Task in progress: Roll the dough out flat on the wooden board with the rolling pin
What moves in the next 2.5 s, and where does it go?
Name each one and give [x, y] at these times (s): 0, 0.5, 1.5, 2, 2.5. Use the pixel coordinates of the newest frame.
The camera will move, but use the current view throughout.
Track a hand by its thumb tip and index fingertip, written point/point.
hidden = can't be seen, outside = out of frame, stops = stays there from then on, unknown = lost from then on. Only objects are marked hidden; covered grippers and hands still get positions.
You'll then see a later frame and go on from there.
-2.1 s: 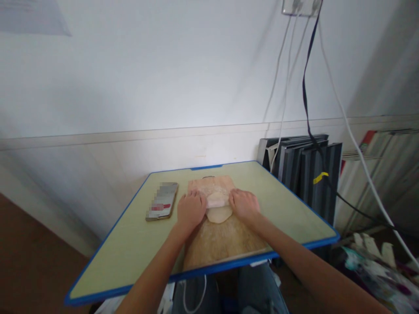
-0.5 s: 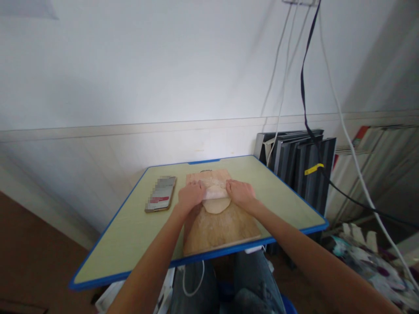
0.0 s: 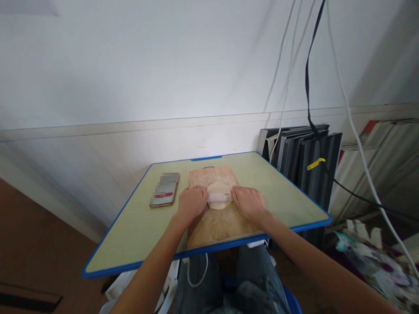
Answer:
left hand: [204, 191]/[202, 194] [205, 188]/[201, 191] [204, 205]/[208, 187] [205, 210]/[208, 186] [206, 210]/[208, 184]
right hand: [233, 191]/[234, 193] [231, 185]/[235, 192] [256, 209]/[251, 196] unknown

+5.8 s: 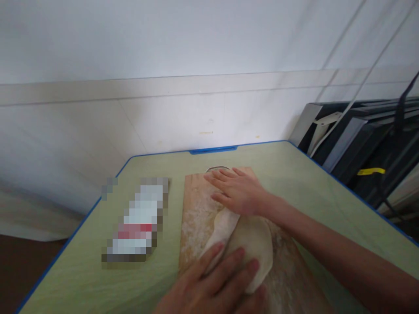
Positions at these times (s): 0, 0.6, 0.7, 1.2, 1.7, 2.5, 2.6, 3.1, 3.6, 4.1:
floured wooden rolling pin: [221, 234] [231, 237] [232, 238] [229, 208] [232, 225] [231, 203] [231, 210] [228, 202] [227, 198] [235, 232]
left hand: outside/[265, 289] [214, 228]/[217, 203] [218, 218]/[219, 199] [232, 175]/[229, 172] [226, 200]/[224, 188] [220, 176]/[217, 179] [219, 188]/[218, 184] [219, 180]/[216, 175] [217, 174]/[212, 175] [220, 206]/[218, 191]
right hand: [211, 195]/[204, 178] [255, 250]/[246, 224] [255, 252]/[248, 226] [254, 209]/[247, 192] [249, 240]/[245, 206] [253, 199]/[250, 198] [255, 214]/[249, 197] [244, 191]/[242, 185] [243, 189]/[240, 183] [259, 249]/[261, 230]

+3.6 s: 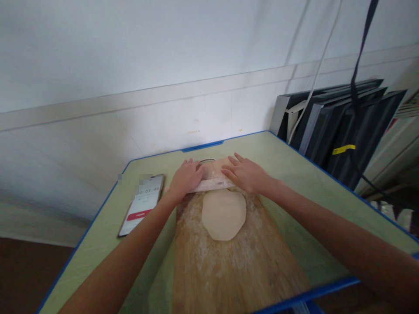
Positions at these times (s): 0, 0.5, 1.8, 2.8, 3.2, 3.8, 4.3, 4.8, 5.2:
floured wooden rolling pin: [213, 184] [217, 206] [230, 221] [235, 247] [222, 223] [221, 216] [227, 217] [222, 215] [222, 215]
left hand: [203, 165]/[201, 167] [204, 187]/[204, 178] [210, 217]/[216, 195] [209, 271]/[217, 235] [210, 259]/[213, 228] [211, 252]/[210, 222] [211, 255]/[213, 224] [213, 246]/[207, 226] [214, 249]/[208, 228]
right hand: [224, 174]/[224, 171] [235, 215]/[237, 202] [247, 228]/[236, 198] [266, 245]/[247, 232] [243, 200]/[234, 195] [206, 179]/[206, 172] [216, 177]/[213, 168] [215, 172]/[215, 169] [215, 173]/[215, 172]

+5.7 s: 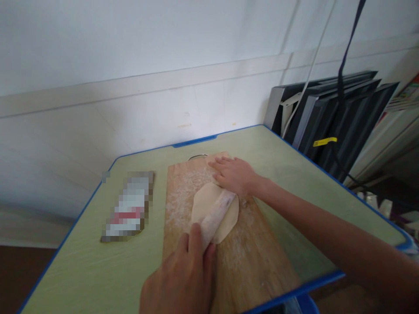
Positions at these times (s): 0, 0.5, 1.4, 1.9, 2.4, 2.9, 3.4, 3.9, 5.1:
floured wooden rolling pin: [214, 215] [215, 217] [212, 214] [208, 209] [211, 214] [211, 214] [211, 214] [213, 216] [216, 217]
left hand: [199, 245]/[196, 239] [201, 242]/[194, 250] [201, 240]/[195, 250] [202, 233]/[193, 245] [200, 238]/[189, 246] [202, 237]/[190, 245] [201, 238]/[193, 247] [199, 236]/[189, 246] [200, 237]/[193, 251]
right hand: [214, 174]/[208, 166] [216, 175]/[208, 159] [209, 172]/[204, 157] [205, 172]/[204, 157] [207, 170]/[204, 156] [209, 170]/[205, 156] [211, 172]/[206, 159] [221, 174]/[210, 163] [225, 180]/[212, 167]

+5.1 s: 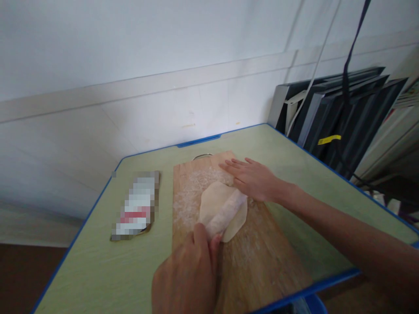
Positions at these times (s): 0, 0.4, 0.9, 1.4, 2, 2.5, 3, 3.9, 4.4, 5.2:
floured wooden rolling pin: [224, 215] [224, 215] [225, 218] [223, 217] [226, 210] [233, 222] [238, 231] [222, 202] [226, 206] [220, 210]
left hand: [208, 235]/[201, 249] [204, 233]/[199, 249] [201, 234]/[199, 253] [197, 231]/[195, 257] [199, 229]/[194, 247] [214, 243]/[205, 260] [221, 254]/[212, 259] [202, 176]/[197, 184] [217, 175]/[217, 161] [205, 179]/[210, 168]
right hand: [231, 178]/[218, 166] [233, 177]/[218, 165] [239, 181]/[224, 167] [243, 186]/[226, 170] [226, 169]/[219, 157] [241, 177]/[229, 167] [253, 185]/[242, 169] [242, 214]/[254, 220] [241, 223]/[251, 228] [240, 229]/[243, 229]

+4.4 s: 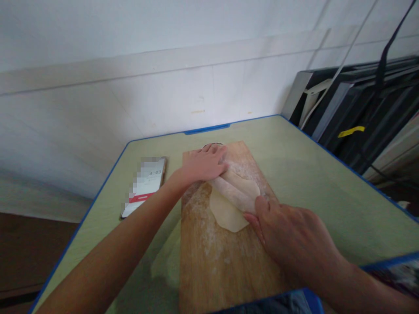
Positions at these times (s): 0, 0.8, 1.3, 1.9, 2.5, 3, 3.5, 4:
floured wooden rolling pin: [234, 195] [228, 199] [236, 198] [230, 213] [228, 216] [233, 210] [230, 207] [227, 220]
left hand: [226, 164]/[226, 150] [213, 167]/[219, 157] [223, 163]/[229, 157] [213, 176]/[219, 164] [207, 182]/[214, 166] [214, 174]/[220, 161] [215, 171]/[219, 159] [200, 191]/[206, 171]
right hand: [251, 214]/[260, 219] [249, 219]/[252, 219] [264, 218]/[266, 215] [258, 236]/[255, 233] [257, 237]/[252, 230] [253, 229]/[259, 227] [253, 225]/[262, 230] [252, 245]/[254, 241]

